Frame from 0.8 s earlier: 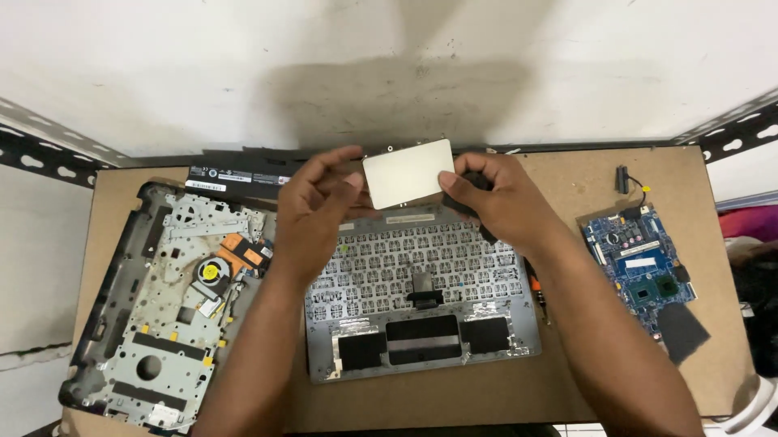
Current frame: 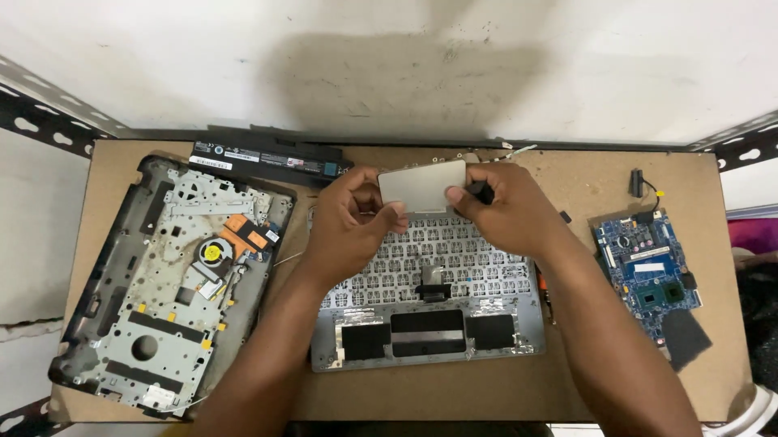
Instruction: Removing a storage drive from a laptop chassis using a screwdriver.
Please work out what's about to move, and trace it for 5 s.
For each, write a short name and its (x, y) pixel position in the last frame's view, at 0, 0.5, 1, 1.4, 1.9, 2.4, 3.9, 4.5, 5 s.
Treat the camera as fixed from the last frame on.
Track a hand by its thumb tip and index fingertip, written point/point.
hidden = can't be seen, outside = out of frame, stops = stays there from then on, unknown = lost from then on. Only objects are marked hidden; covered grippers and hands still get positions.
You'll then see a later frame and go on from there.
silver laptop trackpad: (422, 188) (417, 192) (416, 200) (409, 195) (416, 182) (394, 189) hidden (429, 205) (404, 190)
black foam wiping pad: (481, 193) (515, 165) (447, 203) (433, 209) (443, 196) (419, 200) (426, 195) (460, 172) (446, 191)
left hand: (401, 206)/(397, 187) (389, 195)/(396, 184) (408, 207)/(413, 186) (410, 207)/(419, 195) (398, 195)/(394, 196) (405, 198)/(404, 200) (415, 212)/(420, 174) (415, 219)/(421, 184) (400, 202)/(385, 177)
right hand: (450, 185)/(460, 212) (498, 173)/(491, 142) (442, 198)/(443, 184) (427, 209)/(435, 196) (457, 191)/(466, 173) (422, 184)/(401, 170) (408, 204)/(407, 154) (443, 167)/(446, 155) (427, 178)/(434, 150)

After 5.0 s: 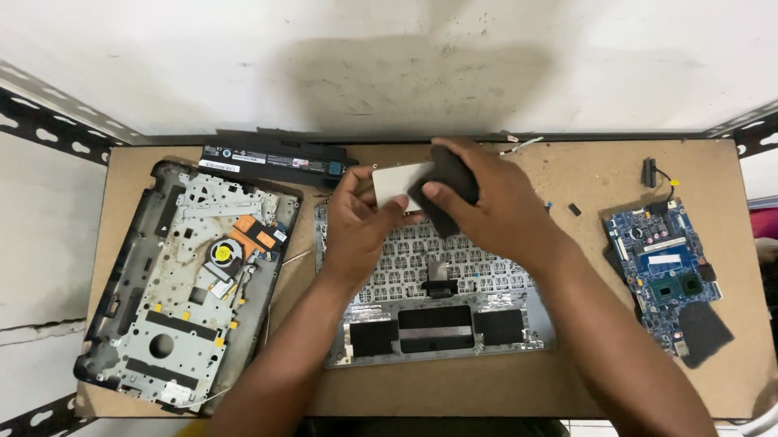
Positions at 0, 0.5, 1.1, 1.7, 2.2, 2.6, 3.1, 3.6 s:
silver laptop trackpad: (407, 186) (416, 185) (415, 197) (414, 167) (409, 179) (403, 188) (395, 175) (410, 195)
black foam wiping pad: (447, 186) (478, 156) (479, 161) (414, 206) (416, 198) (437, 190) (492, 157) (441, 189)
left hand: (403, 198)/(388, 173) (400, 199)/(385, 182) (410, 204)/(390, 204) (387, 182)/(395, 180) (389, 182)/(410, 168) (375, 178)/(404, 167) (352, 170)/(378, 155) (403, 190)/(418, 162)
right hand: (427, 173)/(435, 145) (474, 152)/(460, 136) (476, 161)/(460, 130) (398, 221)/(399, 193) (410, 205)/(405, 195) (424, 187)/(429, 177) (490, 145)/(492, 144) (436, 183)/(433, 180)

